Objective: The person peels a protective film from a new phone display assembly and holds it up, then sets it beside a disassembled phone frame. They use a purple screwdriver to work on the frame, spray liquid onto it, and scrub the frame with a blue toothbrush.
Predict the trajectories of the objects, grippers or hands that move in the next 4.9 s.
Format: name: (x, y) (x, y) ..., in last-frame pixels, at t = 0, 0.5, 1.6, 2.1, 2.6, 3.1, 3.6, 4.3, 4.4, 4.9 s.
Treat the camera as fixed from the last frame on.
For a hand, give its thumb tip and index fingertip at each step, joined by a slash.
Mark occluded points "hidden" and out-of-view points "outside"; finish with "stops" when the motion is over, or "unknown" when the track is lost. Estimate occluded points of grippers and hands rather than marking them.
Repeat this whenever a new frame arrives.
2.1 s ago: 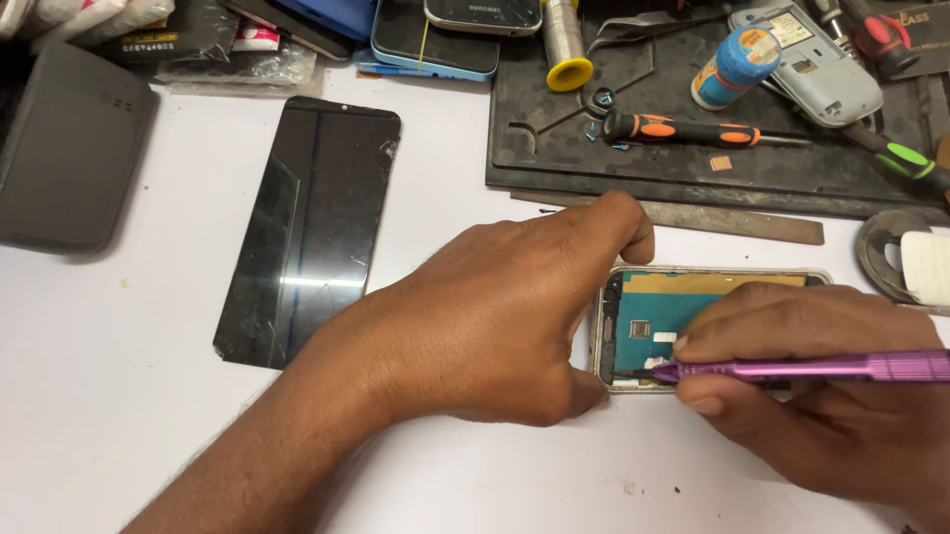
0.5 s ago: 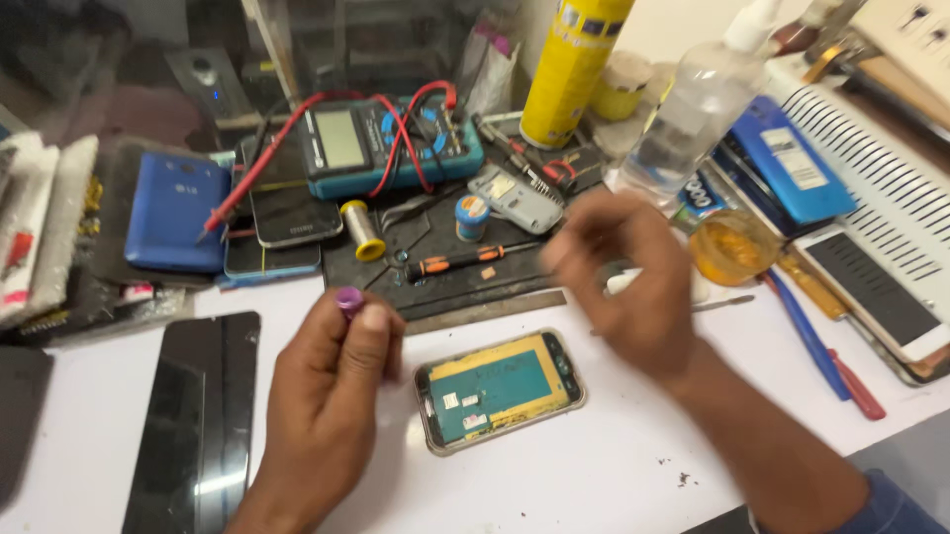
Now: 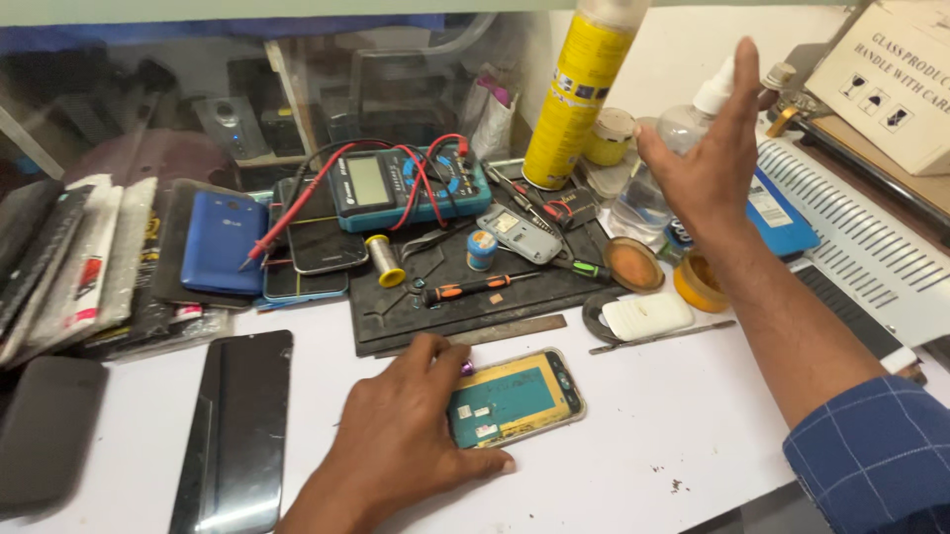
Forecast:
disassembled phone frame: (505, 400) (495, 375) (493, 364) (496, 359) (493, 358) (494, 362) (497, 365) (485, 383) (488, 382) (507, 397)
purple screwdriver: (459, 369) (459, 355) (429, 361) (442, 397) (457, 396) (462, 394) (464, 396) (470, 387) (472, 387) (455, 351)
clear spray bottle: (665, 166) (777, 258) hidden (733, 456) (700, 401) (662, 367) (652, 351) (643, 396) (634, 407) (582, 462)
left hand: (504, 468)/(467, 352) (497, 418)/(461, 337) (494, 410)/(446, 330) (500, 408)/(452, 318) (507, 407)/(452, 318) (509, 410)/(451, 321) (509, 416)/(454, 323) (502, 426)/(459, 343) (505, 427)/(458, 351) (456, 358)/(465, 375)
right hand: (644, 133)/(747, 48) (785, 218)/(901, 53) unknown

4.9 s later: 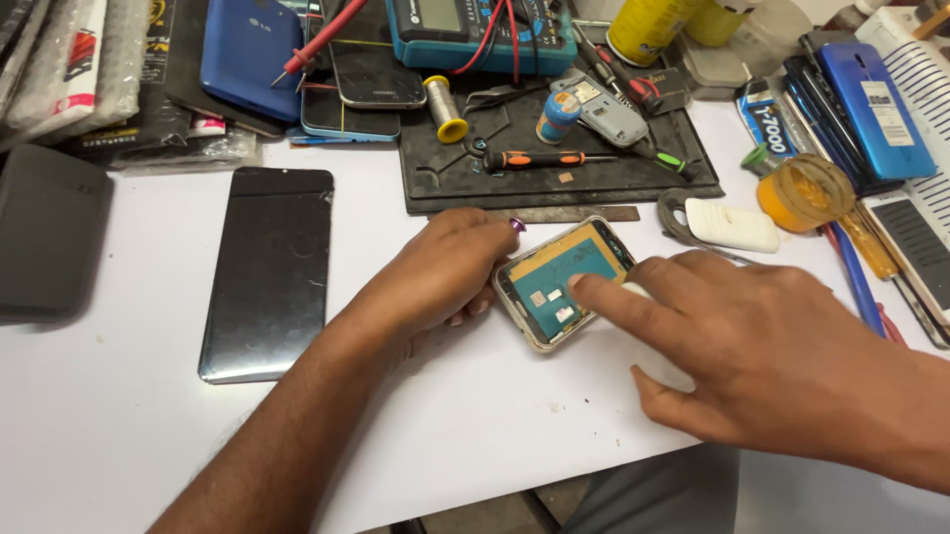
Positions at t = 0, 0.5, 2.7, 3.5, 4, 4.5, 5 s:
disassembled phone frame: (568, 283) (567, 282) (547, 290) (563, 291) (506, 325) (517, 321) (533, 310)
purple screwdriver: (511, 228) (495, 255) (504, 234) (737, 134) (605, 246) (615, 252) (615, 252)
clear spray bottle: (665, 356) (632, 333) (749, 105) stops
blue toothbrush: (855, 274) (855, 274) (855, 274) (855, 274) (855, 274) (915, 250) (929, 248)
left hand: (515, 235)/(514, 258) (507, 191)/(515, 271) (529, 303)/(497, 237) (569, 345)/(547, 206) (491, 374)/(493, 286) (519, 374)/(517, 281) (541, 359)/(533, 256)
right hand: (647, 377)/(589, 276) (617, 352)/(552, 270) unknown

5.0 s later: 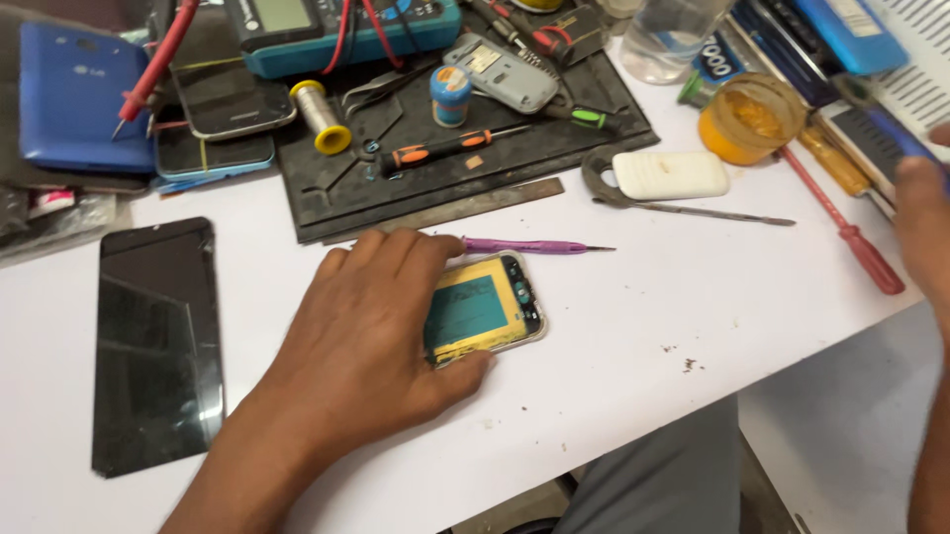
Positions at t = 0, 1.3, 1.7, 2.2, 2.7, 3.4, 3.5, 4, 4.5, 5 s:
disassembled phone frame: (460, 311) (461, 308) (463, 304) (461, 302) (459, 304) (463, 302) (462, 301) (463, 302) (439, 275) (439, 274)
blue toothbrush: (908, 141) (723, 377) (626, 395) (598, 397) (597, 394) (610, 392) (605, 382) (609, 385) (552, 315) (559, 314)
left hand: (479, 362)/(450, 252) (475, 357)/(447, 260) (477, 359)/(456, 264) (476, 355)/(456, 261) (477, 357)/(458, 260) (475, 354)/(458, 261) (475, 353)/(459, 259) (476, 356)/(457, 260) (455, 325)/(428, 235) (457, 325)/(427, 231)
right hand: (893, 175)/(909, 173) (703, 375)/(700, 346) (617, 410)/(613, 380) (587, 406)/(579, 366) (594, 408)/(583, 374) (610, 417)/(601, 388) (604, 399)/(592, 369) (610, 407)/(597, 377) (547, 334)/(540, 309) (554, 334)/(550, 308)

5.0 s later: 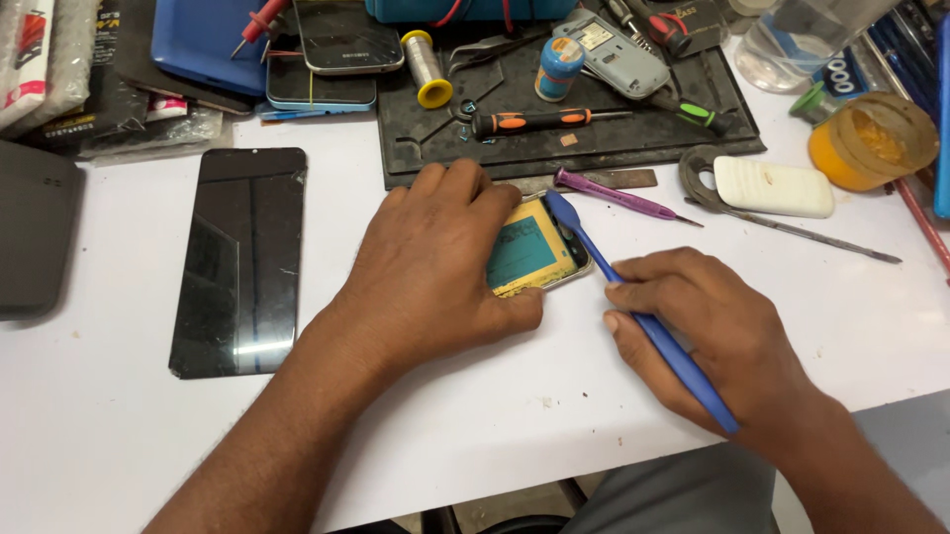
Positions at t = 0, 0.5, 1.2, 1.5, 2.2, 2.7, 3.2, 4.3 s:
blue toothbrush: (640, 311) (642, 304) (685, 346) (657, 303) (661, 302) (652, 293) (657, 299) (652, 289)
right hand: (623, 332)/(626, 304) (630, 329)/(628, 297) (657, 350)/(659, 323) (641, 322)/(641, 291) (642, 325)/(641, 294) (635, 318)/(631, 283) (637, 323)/(634, 288) (636, 311)/(633, 279)

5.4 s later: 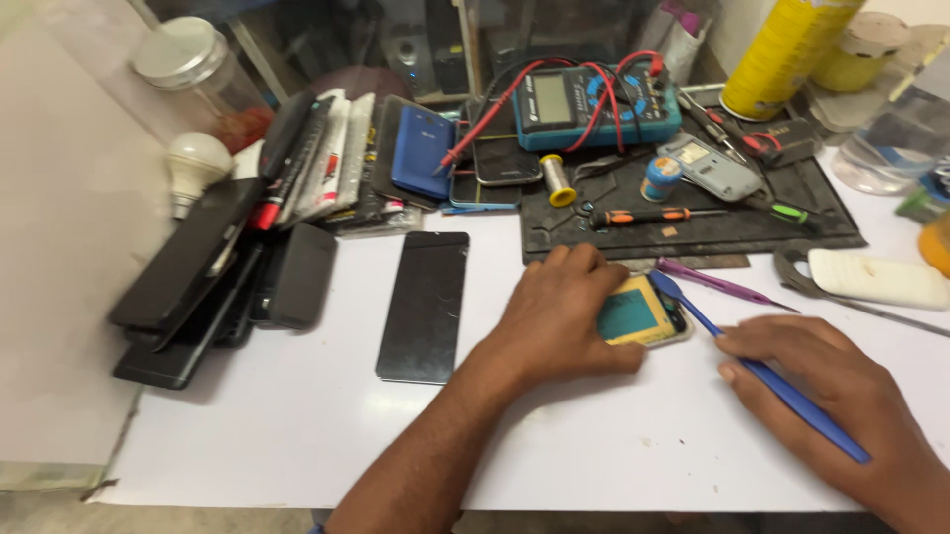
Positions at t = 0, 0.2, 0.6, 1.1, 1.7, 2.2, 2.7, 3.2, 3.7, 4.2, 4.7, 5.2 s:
disassembled phone frame: (620, 313) (622, 313) (619, 316) (619, 318) (616, 318) (617, 321) (621, 320) (614, 333) (617, 353) stops
blue toothbrush: (753, 365) (776, 403) (757, 366) (758, 367) (688, 382) (759, 394) (728, 451) (790, 437) (716, 507) (670, 484) (658, 476) (660, 476)
left hand: (632, 357)/(622, 278) (631, 358)/(624, 278) (631, 364)/(625, 279) (632, 367)/(625, 280) (615, 370)/(590, 291) (616, 373)/(595, 290) (617, 371)/(594, 291) (632, 371)/(588, 284) (606, 341)/(584, 304) (608, 343)/(584, 317) (608, 343)/(577, 322) (607, 343)/(576, 323)
right hand: (748, 391)/(737, 352) (759, 424)/(746, 386) (742, 391)/(731, 356) (744, 392)/(733, 356) (676, 397)/(670, 370) (744, 415)/(733, 376) (720, 466)/(710, 435) (759, 441)/(757, 417) (716, 530)/(698, 495) (663, 498)/(644, 458) (652, 499)/(637, 463) (661, 503)/(641, 469)

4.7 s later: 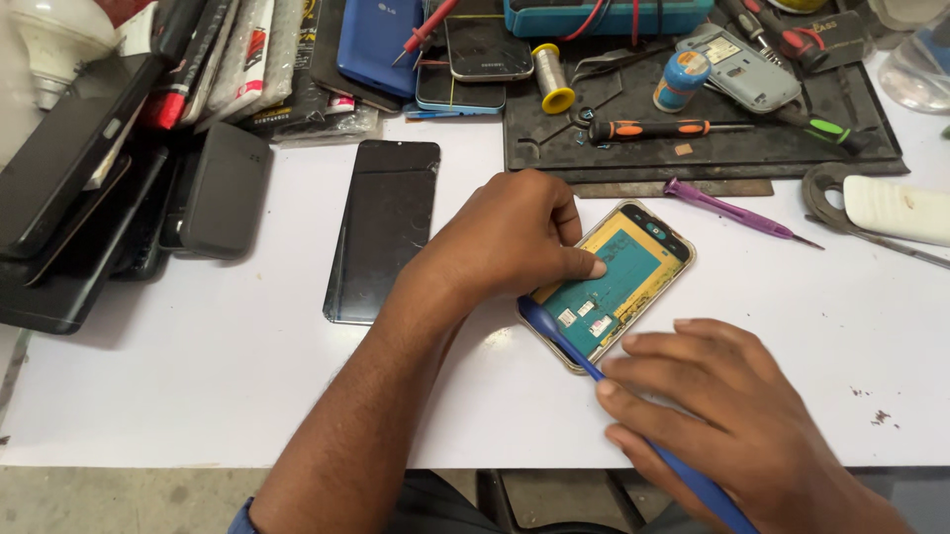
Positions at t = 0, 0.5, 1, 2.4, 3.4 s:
disassembled phone frame: (607, 285) (607, 284) (607, 283) (683, 302) (624, 285)
blue toothbrush: (641, 420) (643, 418) (643, 421) (822, 470) (801, 445)
left hand: (596, 275)/(562, 251) (594, 275)/(561, 251) (594, 274)/(561, 251) (619, 304)/(721, 212) (652, 351)/(624, 249)
right hand: (632, 441)/(621, 406) (640, 445)/(624, 412) (632, 429)/(618, 396) (817, 483)/(806, 456) (773, 451)/(783, 429)

